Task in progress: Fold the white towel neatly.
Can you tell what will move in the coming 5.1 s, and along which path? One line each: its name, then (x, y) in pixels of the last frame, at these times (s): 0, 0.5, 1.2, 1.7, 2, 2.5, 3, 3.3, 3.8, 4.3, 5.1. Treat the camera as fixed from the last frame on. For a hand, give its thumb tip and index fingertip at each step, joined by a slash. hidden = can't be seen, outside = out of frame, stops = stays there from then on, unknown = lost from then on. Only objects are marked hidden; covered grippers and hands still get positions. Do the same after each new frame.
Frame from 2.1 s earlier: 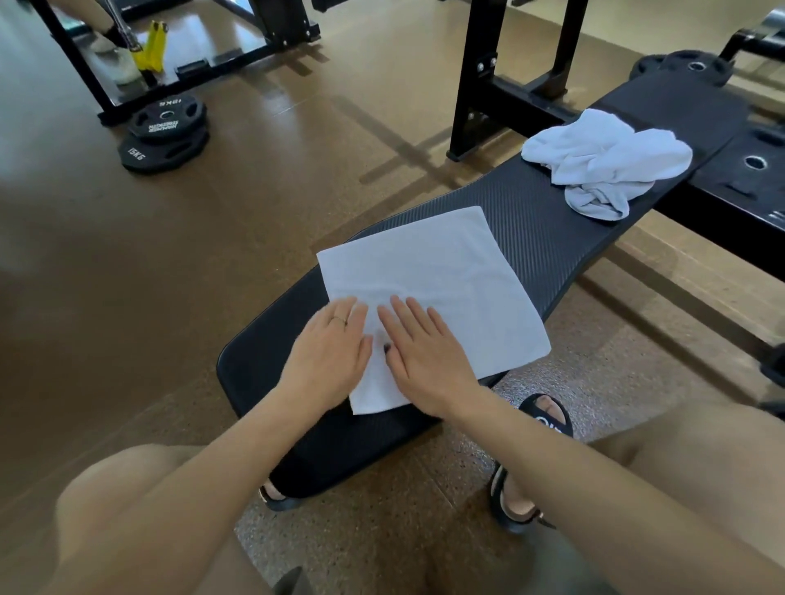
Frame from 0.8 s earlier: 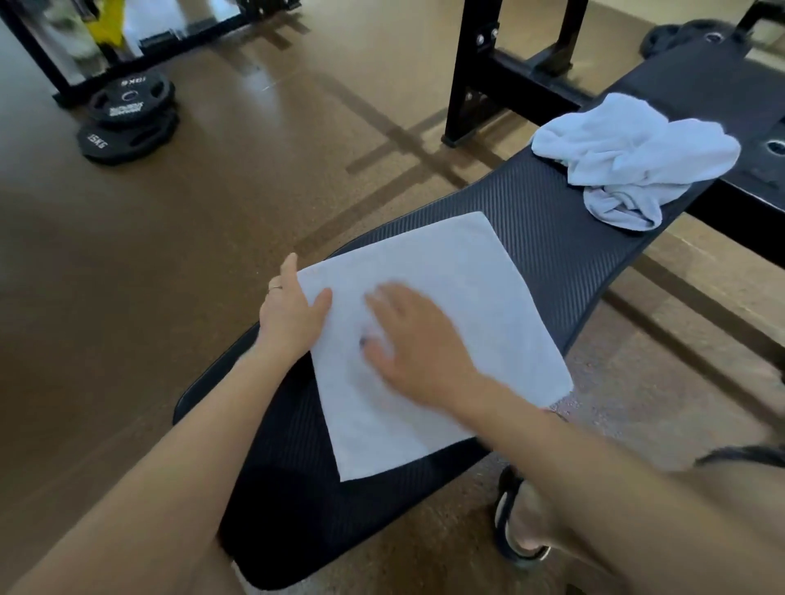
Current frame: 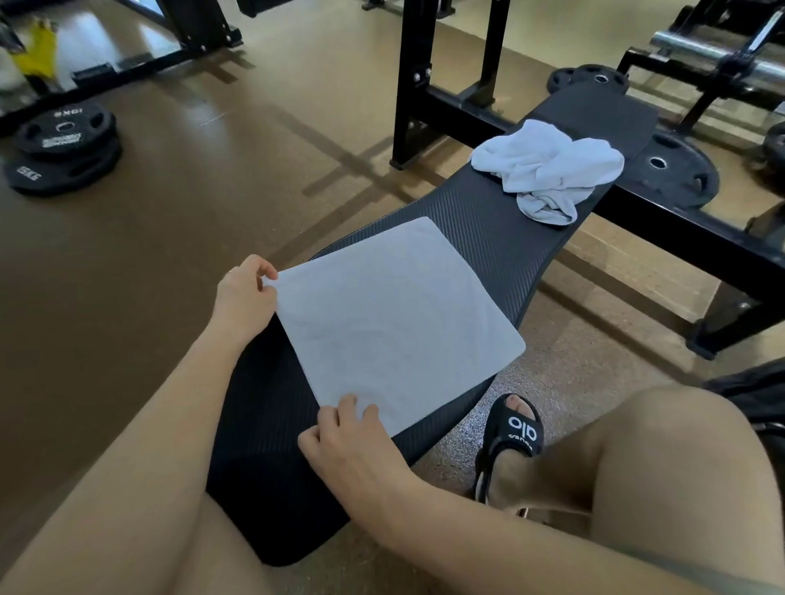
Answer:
white towel: (395, 321) (372, 347) (409, 316) (411, 314) (414, 311) (413, 311) (415, 313) (407, 315) (397, 312) (409, 339) (405, 337)
left hand: (257, 290)/(274, 280) (220, 316)/(231, 311) (343, 221)/(346, 227) (361, 222)/(355, 233) (360, 218)/(355, 232) (361, 216)/(356, 225) (361, 218)/(359, 203) (394, 294)/(389, 263) (452, 430)/(422, 380) (433, 446)/(415, 425) (415, 434)/(393, 395)
right hand: (350, 462)/(334, 423) (379, 499)/(367, 499) (492, 334)/(492, 328) (488, 326)/(484, 332) (481, 313)/(488, 321) (487, 317)/(496, 321) (485, 321)/(485, 301) (436, 336)/(432, 298) (461, 331)/(456, 315) (470, 415)/(464, 362) (456, 379)/(450, 387)

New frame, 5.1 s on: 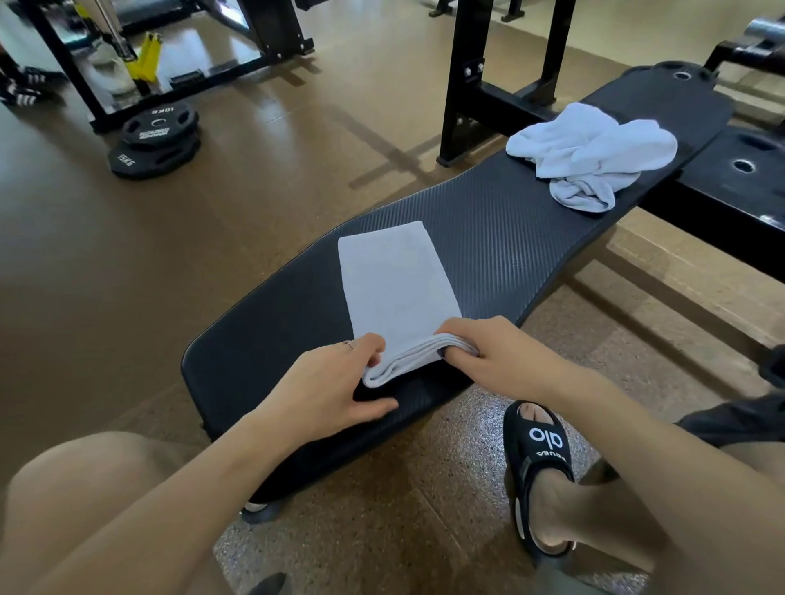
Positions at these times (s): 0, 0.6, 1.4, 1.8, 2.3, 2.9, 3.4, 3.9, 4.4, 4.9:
left hand: (397, 396)/(381, 356) (365, 315)/(368, 329) (363, 329)/(358, 310) (367, 331)/(376, 326) (368, 340)/(367, 328) (358, 307)/(356, 305) (352, 314)/(347, 290) (372, 344)/(366, 307) (346, 310)/(350, 294) (345, 302)/(345, 305)
right hand: (446, 348)/(438, 355) (453, 303)/(479, 327) (446, 301)/(465, 302) (433, 355)/(415, 326) (441, 308)/(434, 297) (432, 298)/(439, 288) (428, 294)/(446, 275) (440, 338)/(418, 302) (429, 299)/(420, 285) (420, 286)/(413, 278)

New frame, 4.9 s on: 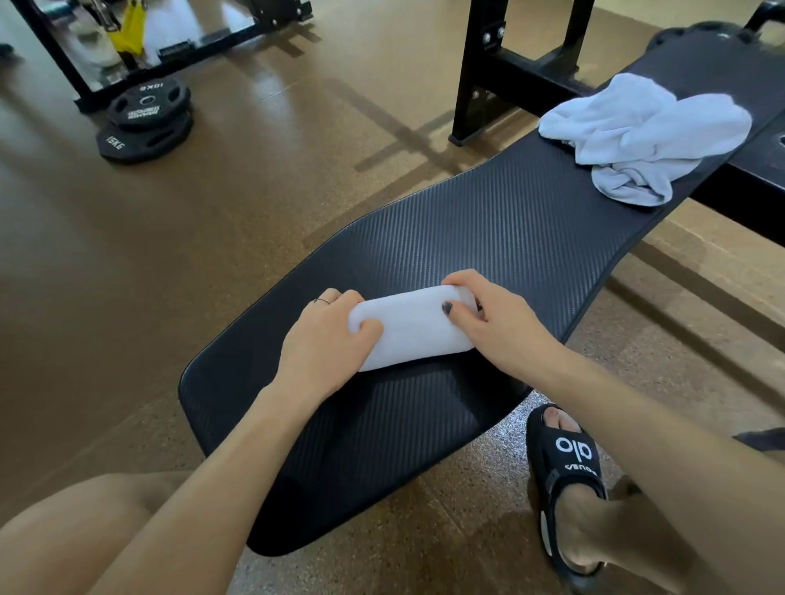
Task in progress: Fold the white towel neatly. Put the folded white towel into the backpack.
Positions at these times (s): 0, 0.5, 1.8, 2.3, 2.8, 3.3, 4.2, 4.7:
white towel: (412, 328) (432, 384) outside outside outside outside outside hidden
left hand: (362, 318)/(362, 321) (399, 404)/(396, 337) outside outside outside outside outside (611, 283)/(615, 221)
right hand: (451, 301)/(442, 290) (464, 350)/(457, 342) outside outside outside outside outside (686, 219)/(696, 151)

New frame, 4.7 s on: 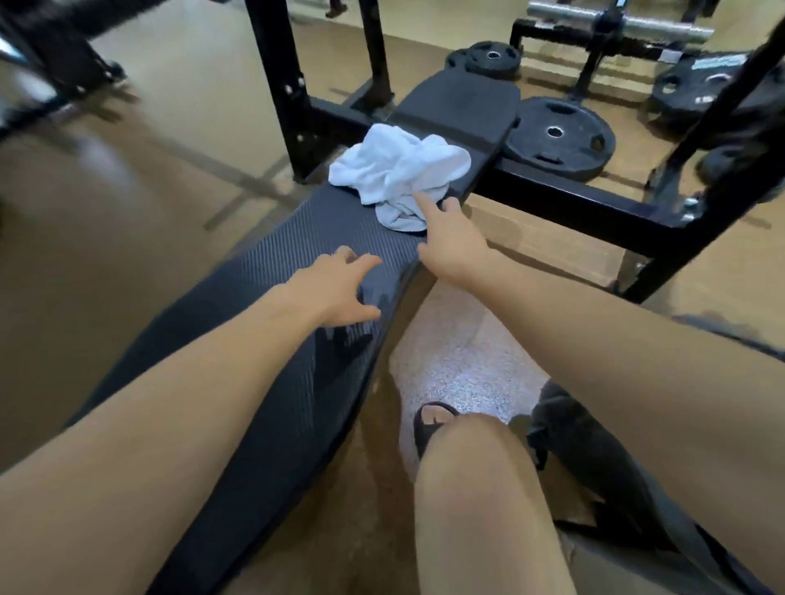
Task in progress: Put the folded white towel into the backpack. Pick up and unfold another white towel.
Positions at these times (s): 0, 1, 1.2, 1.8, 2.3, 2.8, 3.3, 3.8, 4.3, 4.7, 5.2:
white towel: (395, 164) (293, 255) (272, 285) (232, 353) (181, 376) (219, 387) (236, 397) (254, 392) (265, 389) (255, 348) (232, 338)
left hand: (381, 312)/(378, 257) (282, 237)/(258, 188) (203, 254)/(219, 246) (119, 346)/(129, 337) outside (30, 373)/(19, 380) (73, 399)/(75, 383) (98, 435)/(135, 412) (152, 367)/(149, 337) (83, 415)/(73, 429) outside
right hand: (425, 244)/(416, 190) (254, 167)/(250, 151) (259, 218)/(275, 215) (158, 314)/(156, 303) (257, 307)/(263, 298) (209, 332)/(218, 320) (219, 326)/(220, 305) (217, 319)/(220, 318) (194, 285)/(180, 272) (280, 189)/(247, 185) (345, 191)/(314, 177)

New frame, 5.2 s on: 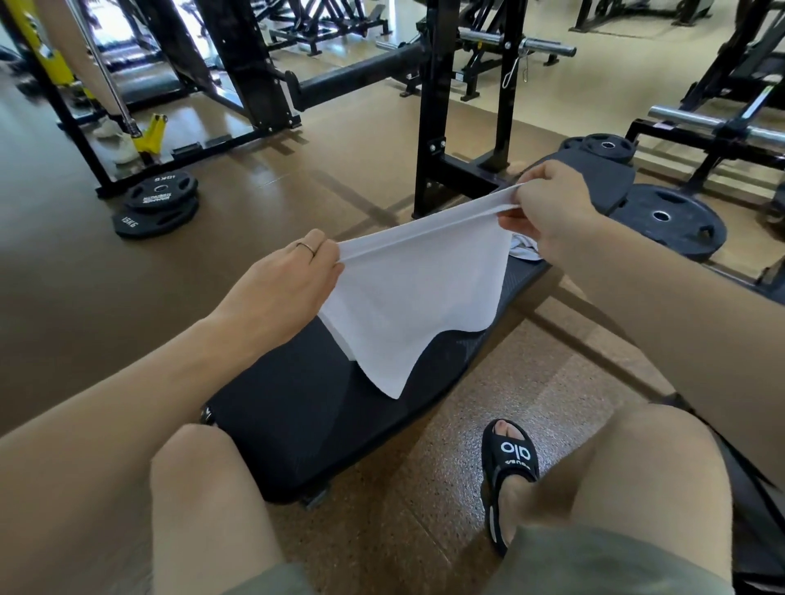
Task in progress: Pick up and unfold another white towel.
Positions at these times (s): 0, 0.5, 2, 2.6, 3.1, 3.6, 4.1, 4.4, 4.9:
white towel: (411, 285) (404, 296) (372, 275) (387, 269) (354, 311) (389, 308) (399, 299) (406, 294) (407, 290)
left hand: (324, 265)/(321, 273) (318, 272)/(289, 284) (256, 206)/(261, 202) (269, 201)/(268, 192) (377, 194)/(355, 178) (373, 245)/(365, 236) (363, 262)/(355, 254) (372, 288)/(359, 282) (367, 307)/(349, 302)
right hand: (529, 197)/(518, 184) (498, 201)/(494, 207) (486, 224)/(484, 218) (506, 188)/(520, 195) (400, 218)/(383, 195) (413, 202)/(397, 200) (409, 178)/(405, 186) (422, 169)/(415, 177) (437, 160)/(430, 166)

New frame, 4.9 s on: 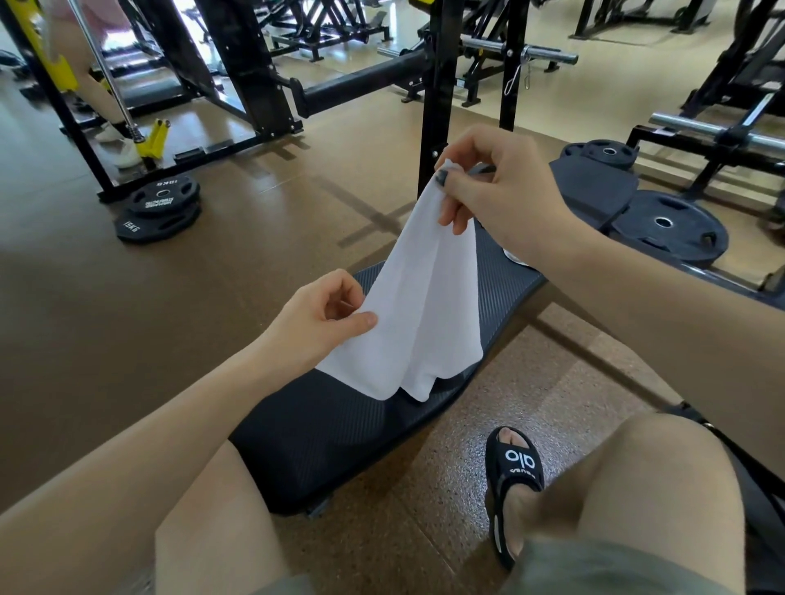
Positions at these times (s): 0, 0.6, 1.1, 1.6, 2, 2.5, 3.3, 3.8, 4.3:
white towel: (417, 301) (417, 301) (389, 307) (366, 300) (371, 307) (371, 300) (364, 310) (359, 287) (332, 210)
left hand: (375, 317)/(358, 312) (370, 330)/(341, 344) (289, 302)/(274, 313) (267, 276)/(272, 279) (267, 277)/(264, 278) (264, 258)/(267, 261) (244, 257)/(257, 251) (243, 248)/(246, 248) (226, 183)/(222, 184)
right hand: (448, 171)/(441, 177) (463, 168)/(456, 176) (491, 192)/(484, 191) (502, 212)/(473, 229) (483, 222)/(484, 228) (493, 214)/(500, 221) (492, 229)/(486, 239) (481, 209)/(475, 217) (438, 155)/(433, 159)

